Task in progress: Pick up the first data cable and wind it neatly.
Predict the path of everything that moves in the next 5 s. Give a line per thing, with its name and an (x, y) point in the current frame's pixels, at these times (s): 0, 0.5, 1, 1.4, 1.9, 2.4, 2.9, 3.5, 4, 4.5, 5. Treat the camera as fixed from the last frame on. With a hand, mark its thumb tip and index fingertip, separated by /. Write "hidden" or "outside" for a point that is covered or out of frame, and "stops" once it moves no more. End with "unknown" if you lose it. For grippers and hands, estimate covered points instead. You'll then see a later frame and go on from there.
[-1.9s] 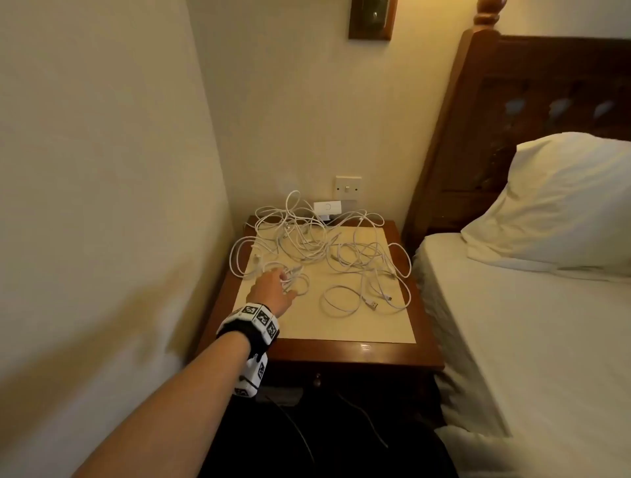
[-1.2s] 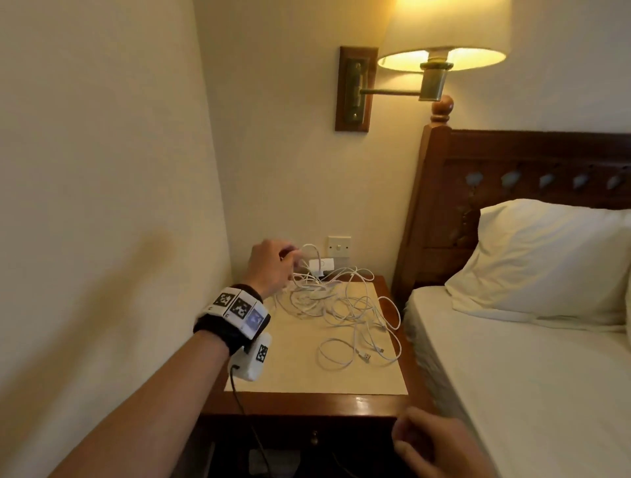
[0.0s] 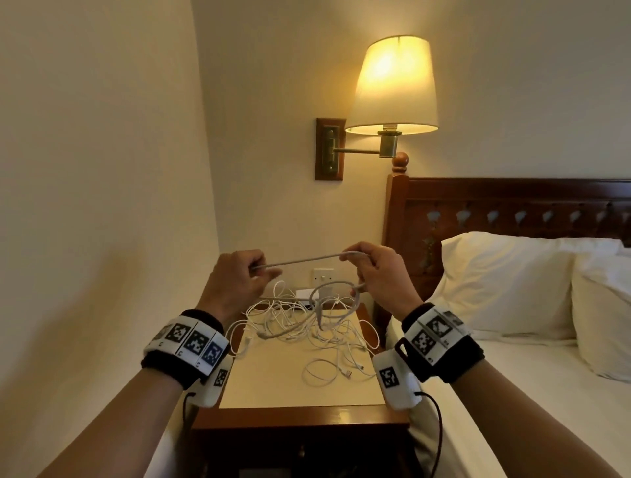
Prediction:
white data cable: (320, 291) (314, 269) (327, 292) (305, 266) (345, 316) (332, 269) (310, 265) (353, 277) (378, 289) (354, 266) (339, 269)
left hand: (289, 271)/(262, 280) (278, 260)/(239, 288) (316, 304)/(295, 264) (287, 264)/(293, 282) (279, 299)/(282, 291) (316, 277)/(324, 295) (282, 251)/(285, 263) (311, 320)/(311, 336) (366, 288)/(350, 314) (345, 237)/(339, 254) (334, 245)/(336, 269)
right hand: (350, 252)/(342, 258) (369, 264)/(370, 266) (334, 283)/(345, 293) (352, 289)/(348, 294) (383, 251)/(366, 243) (355, 263)/(351, 262) (359, 283)/(353, 296) (404, 246)/(394, 248) (376, 255)/(364, 272) (360, 257)/(350, 277) (366, 249)/(354, 262)

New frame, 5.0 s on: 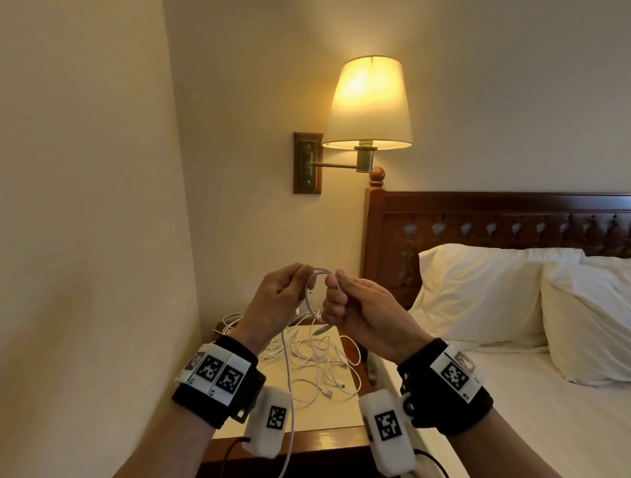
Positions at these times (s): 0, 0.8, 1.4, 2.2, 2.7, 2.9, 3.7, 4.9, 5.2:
white data cable: (314, 291) (365, 268) (326, 288) (354, 267) (345, 295) (336, 296) (360, 263) (324, 296) (310, 287)
left hand: (309, 265)/(311, 290) (302, 347)/(295, 370) (314, 260)/(307, 280) (275, 306)/(277, 327) (332, 292)/(322, 308) (318, 272)/(312, 286) (270, 307)/(271, 327) (316, 263)/(323, 291) (298, 255)/(296, 286)
right hand: (340, 269)/(328, 284) (384, 245)/(370, 254) (334, 273)/(319, 293) (375, 244)/(369, 255) (339, 267)/(329, 286) (333, 273)/(319, 295) (383, 241)/(374, 252) (333, 260)/(327, 281) (333, 280)/(326, 284)

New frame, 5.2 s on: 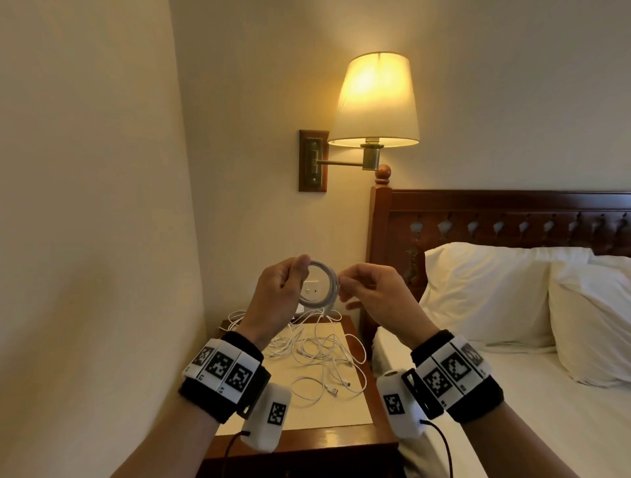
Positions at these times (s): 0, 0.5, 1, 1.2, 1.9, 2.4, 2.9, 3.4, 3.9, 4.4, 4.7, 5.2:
white data cable: (318, 285) (325, 292) (328, 287) (320, 289) (307, 293) (322, 296) (320, 299) (323, 293) (340, 278) (320, 283) (320, 294) (313, 281)
left hand: (307, 253)/(305, 284) (316, 269)/(315, 290) (313, 259)/(317, 291) (303, 259)/(307, 289) (287, 257)/(292, 285) (297, 277)/(307, 291) (291, 299)/(294, 294) (320, 285)/(326, 297) (321, 312)/(320, 330) (326, 310)/(341, 325) (302, 260)/(317, 278) (293, 261)/(301, 287)
right hand: (342, 278)/(334, 282) (346, 274)/(341, 280) (332, 282)/(343, 274) (329, 286)/(333, 273) (332, 319)/(316, 295) (346, 288)/(330, 294) (343, 291)/(328, 296) (344, 284)/(328, 291) (359, 261)/(344, 267) (339, 261)/(322, 273) (336, 269)/(320, 281) (328, 315)/(326, 283)

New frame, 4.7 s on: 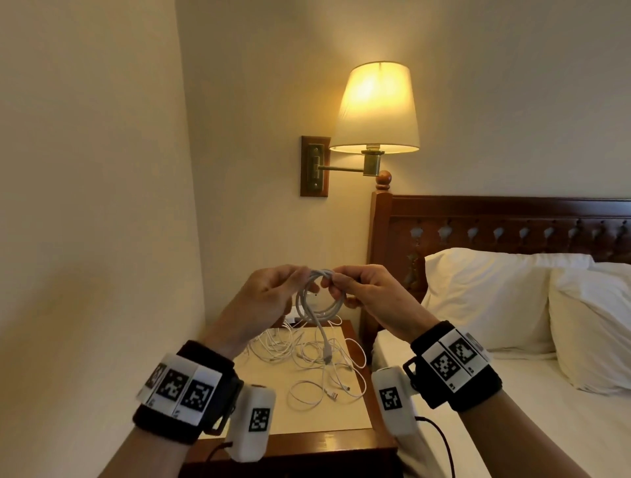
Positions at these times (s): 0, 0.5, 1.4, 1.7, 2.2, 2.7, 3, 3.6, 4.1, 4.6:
white data cable: (320, 298) (313, 285) (325, 299) (322, 300) (326, 306) (323, 312) (323, 309) (328, 310) stops
left hand: (303, 264)/(317, 282) (294, 265)/(302, 290) (305, 285)/(318, 299) (304, 289)/(319, 302) (309, 281)/(325, 304) (313, 298)/(309, 307) (314, 290)/(318, 311) (308, 289)/(324, 311) (312, 297)/(317, 318) (309, 293)/(320, 291)
right hand: (336, 273)/(320, 284) (327, 318)/(326, 287) (339, 308)/(325, 301) (333, 301)/(336, 286) (345, 297)/(345, 287) (342, 304)/(355, 297) (344, 302)/(358, 294) (352, 304)/(363, 299) (347, 296)/(334, 295) (348, 300)/(339, 297)

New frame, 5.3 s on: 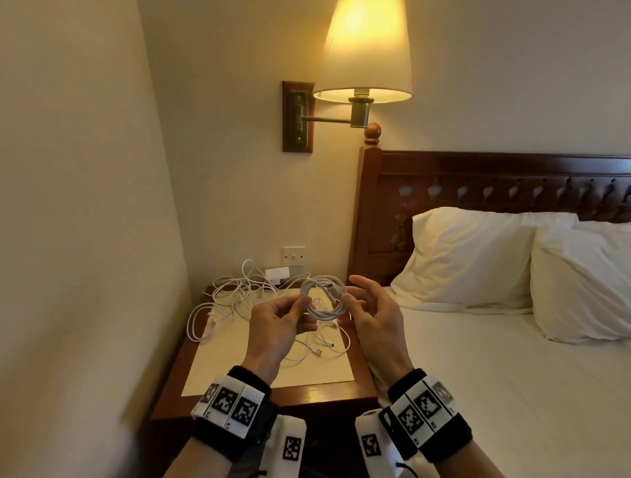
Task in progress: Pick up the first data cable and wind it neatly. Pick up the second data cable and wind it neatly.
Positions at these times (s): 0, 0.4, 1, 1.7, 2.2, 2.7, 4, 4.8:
white data cable: (323, 298) (333, 352) (338, 364) (343, 376) stops
white data cable: (307, 347) (307, 347) (307, 347) (307, 347) hidden hidden (224, 225) (273, 349)
left hand: (306, 298)/(313, 298) (323, 356)/(328, 363) unknown
right hand: (346, 292)/(350, 276) outside unknown

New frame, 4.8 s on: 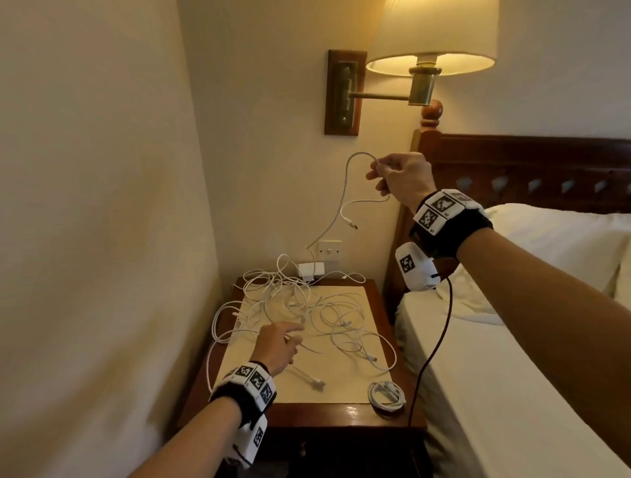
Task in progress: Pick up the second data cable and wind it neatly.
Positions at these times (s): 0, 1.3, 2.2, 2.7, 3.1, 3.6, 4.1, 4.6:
white data cable: (308, 360) (293, 382) stops
white data cable: (342, 202) (277, 139) (239, 159) (287, 205) (276, 195) (294, 160) (258, 272) (289, 323)
left hand: (298, 337)/(305, 326) outside/(222, 40) (133, 65)/(130, 117) (309, 191)/(314, 183) (180, 161)/(198, 186) (276, 182)/(288, 180) (150, 206)/(169, 196) (320, 222)/(326, 244)
right hand: (380, 163)/(374, 165) (274, 251)/(278, 241) (283, 251)/(292, 272) (310, 137)/(312, 175) (376, 215)/(385, 249) (379, 228)/(385, 203) (355, 283)/(361, 328) (331, 227)/(337, 261)

